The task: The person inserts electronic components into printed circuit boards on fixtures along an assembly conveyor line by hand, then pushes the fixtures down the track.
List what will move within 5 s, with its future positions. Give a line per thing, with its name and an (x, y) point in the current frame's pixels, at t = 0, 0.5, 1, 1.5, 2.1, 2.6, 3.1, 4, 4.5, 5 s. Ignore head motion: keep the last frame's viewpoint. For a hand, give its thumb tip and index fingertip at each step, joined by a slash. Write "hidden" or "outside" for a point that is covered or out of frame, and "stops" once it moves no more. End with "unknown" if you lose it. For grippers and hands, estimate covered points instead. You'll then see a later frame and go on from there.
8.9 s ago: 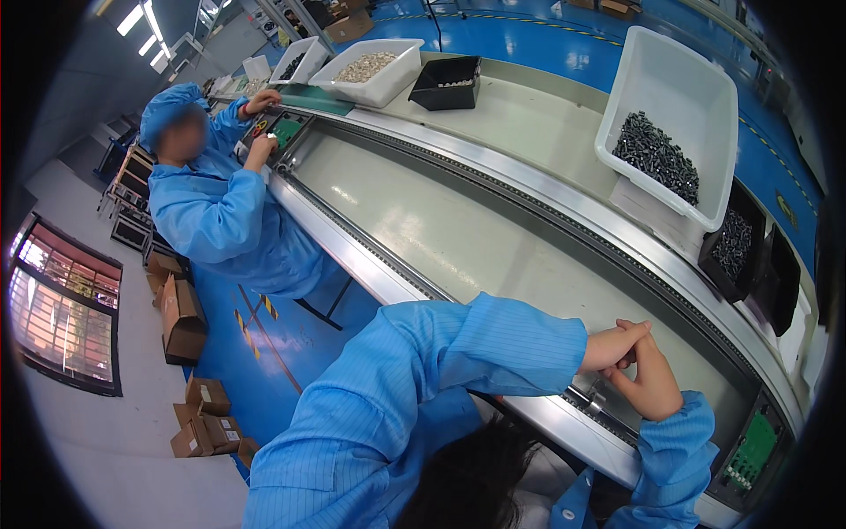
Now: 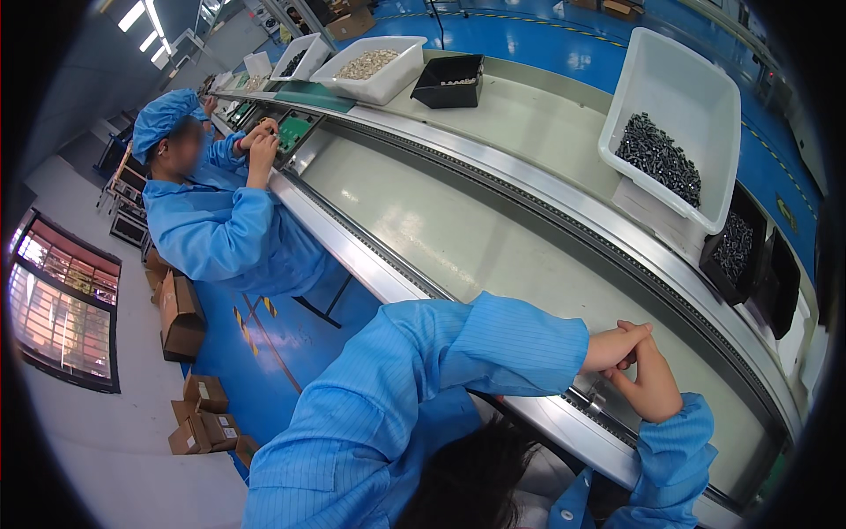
black fixture with green circuit board: (291, 131) (291, 131) (291, 131) (291, 131) (291, 131) (291, 131) (291, 131) (344, 164) (497, 256) (599, 321)
left hand: (648, 323)/(633, 363) (647, 324)/(633, 363) (647, 325)/(634, 364) (648, 324)/(638, 361) (653, 329)/(643, 364) (654, 327)/(644, 362) (549, 183)/(566, 195) (355, 209)/(352, 209) (530, 336)/(529, 333) (661, 348)/(660, 346)
right hand: (613, 373)/(622, 327) (612, 374)/(622, 327) (612, 374)/(622, 327) (615, 371)/(622, 325) (615, 372)/(621, 328) (616, 373)/(621, 330) (632, 349)/(640, 312) (602, 379)/(602, 356) (650, 353)/(649, 338) (683, 357)/(694, 335)

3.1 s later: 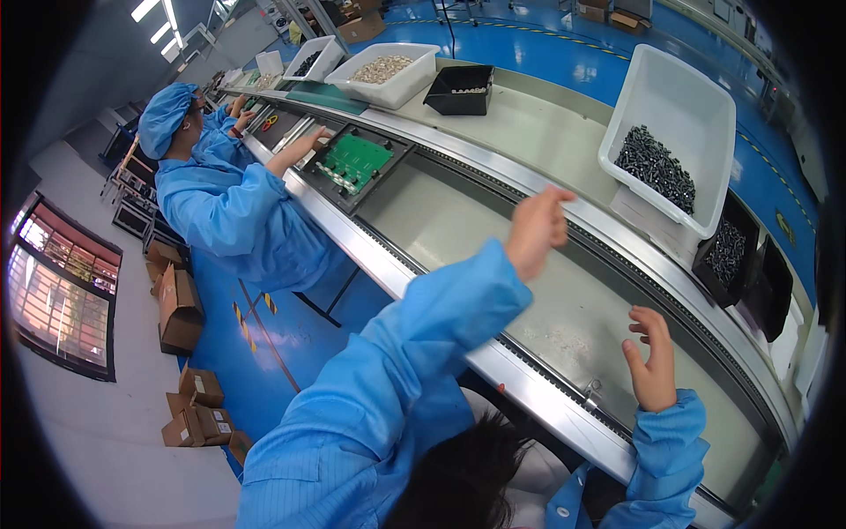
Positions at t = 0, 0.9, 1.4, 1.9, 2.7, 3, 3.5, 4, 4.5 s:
black fixture with green circuit board: (354, 161) (357, 164) (501, 254) (597, 318) stops
small black cylindrical capacitor: hidden hidden hidden hidden (615, 357) (626, 356) (633, 357) (623, 359) (626, 371)
left hand: (552, 189)/(567, 200) (365, 207)/(362, 208) (531, 333)/(529, 330) (655, 344)/(655, 344) (637, 333)/(654, 355) (626, 333)/(641, 353) (622, 352)/(625, 353) (611, 358)/(612, 357) (615, 297)/(628, 313)
right hand: (628, 347)/(636, 312) (599, 376)/(599, 354) (645, 350)/(644, 336) (677, 352)/(687, 331) (624, 367)/(630, 355) (628, 365)/(632, 352) (632, 364)/(637, 351) (622, 368)/(627, 356) (637, 380)/(635, 373)

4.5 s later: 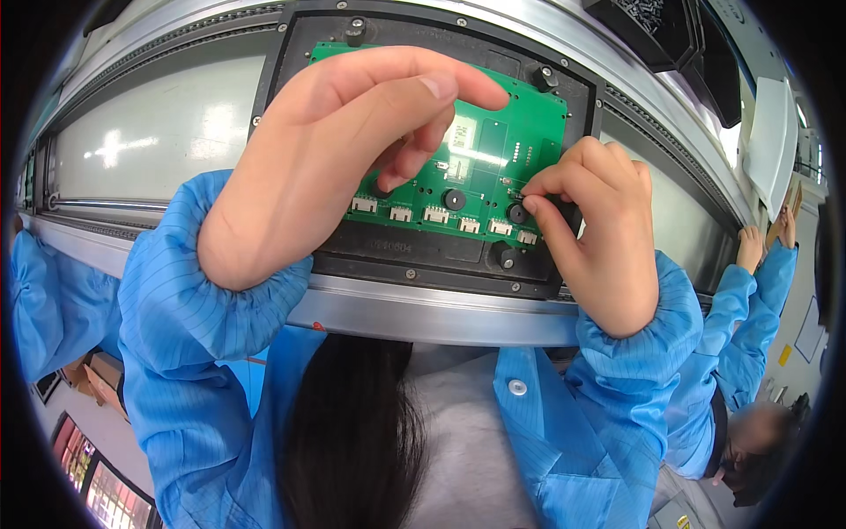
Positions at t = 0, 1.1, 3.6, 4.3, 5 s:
small black cylindrical capacitor: (522, 197) (534, 192) (553, 192) (560, 201) (557, 203)
left hand: (441, 88)/(488, 108) (460, 96)/(510, 142) unknown
right hand: (547, 207)/(540, 199) (561, 198)/(560, 190) (581, 201)/(578, 193) (584, 213)/(584, 206) (579, 215)/(582, 210)

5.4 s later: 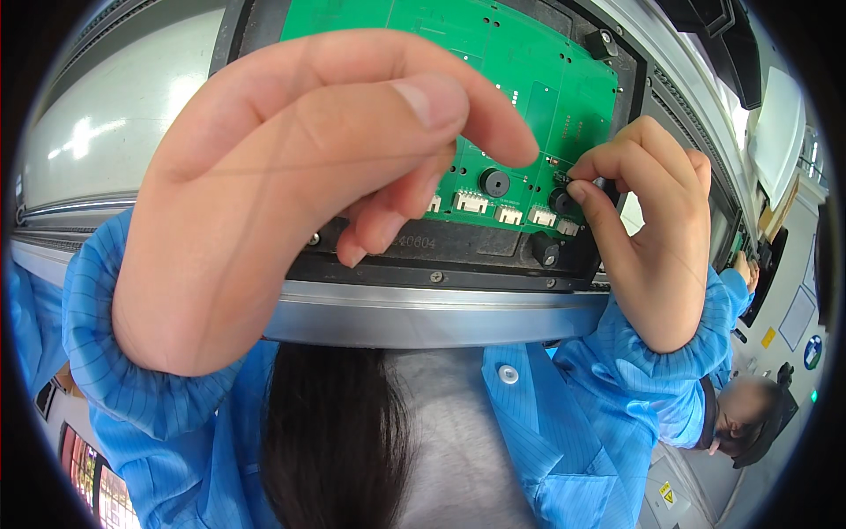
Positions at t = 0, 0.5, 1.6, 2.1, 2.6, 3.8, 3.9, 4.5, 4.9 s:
handful of small black capacitors: hidden hidden (447, 139) (441, 145) (396, 177) (353, 74) (349, 65) (372, 100) (387, 123)
small black cylindrical capacitor: (566, 179) (568, 176) (593, 181) hidden hidden hidden hidden hidden hidden
small black cylindrical capacitor: hidden hidden (481, 166) (487, 181) (517, 209) (531, 149) (531, 146) (539, 143) (550, 143)
right hand: (592, 192)/(597, 190) (594, 187)/(595, 187) (612, 178)/(624, 158) (517, 194)/(514, 177) (529, 226)/(534, 197) unknown

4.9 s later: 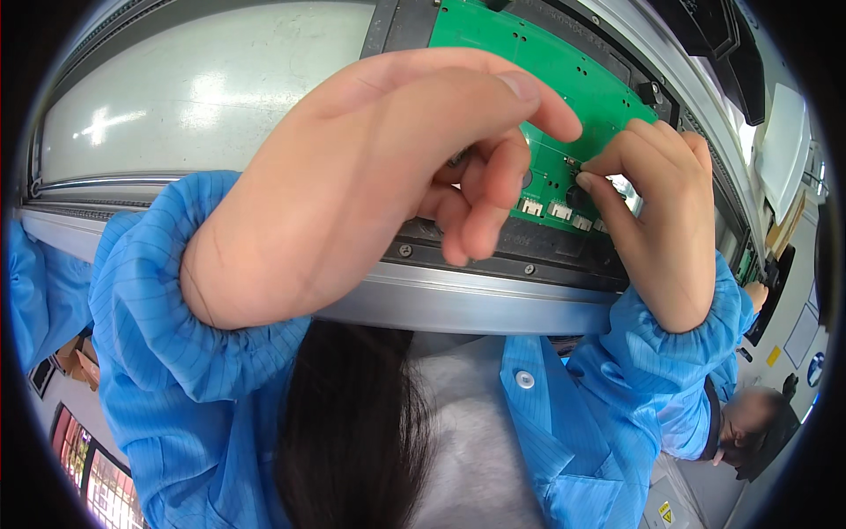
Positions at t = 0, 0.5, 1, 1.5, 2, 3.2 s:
handful of small black capacitors: (457, 157) (481, 144) (470, 151) (459, 159) hidden (463, 144)
small black cylindrical capacitor: (579, 171) (594, 189) hidden hidden hidden hidden
small black cylindrical capacitor: hidden hidden (561, 174) (558, 191) (546, 162) hidden
left hand: (516, 60)/(560, 138) outside/(562, 92) (530, 117)/(557, 152) (531, 175)/(540, 197) (504, 80)/(544, 135) (527, 66)/(560, 134)
right hand: (606, 184)/(610, 179) (620, 185)/(630, 163) (562, 197)/(565, 175) (568, 207)/(564, 192) (567, 175)/(571, 175) (581, 173)/(580, 171)

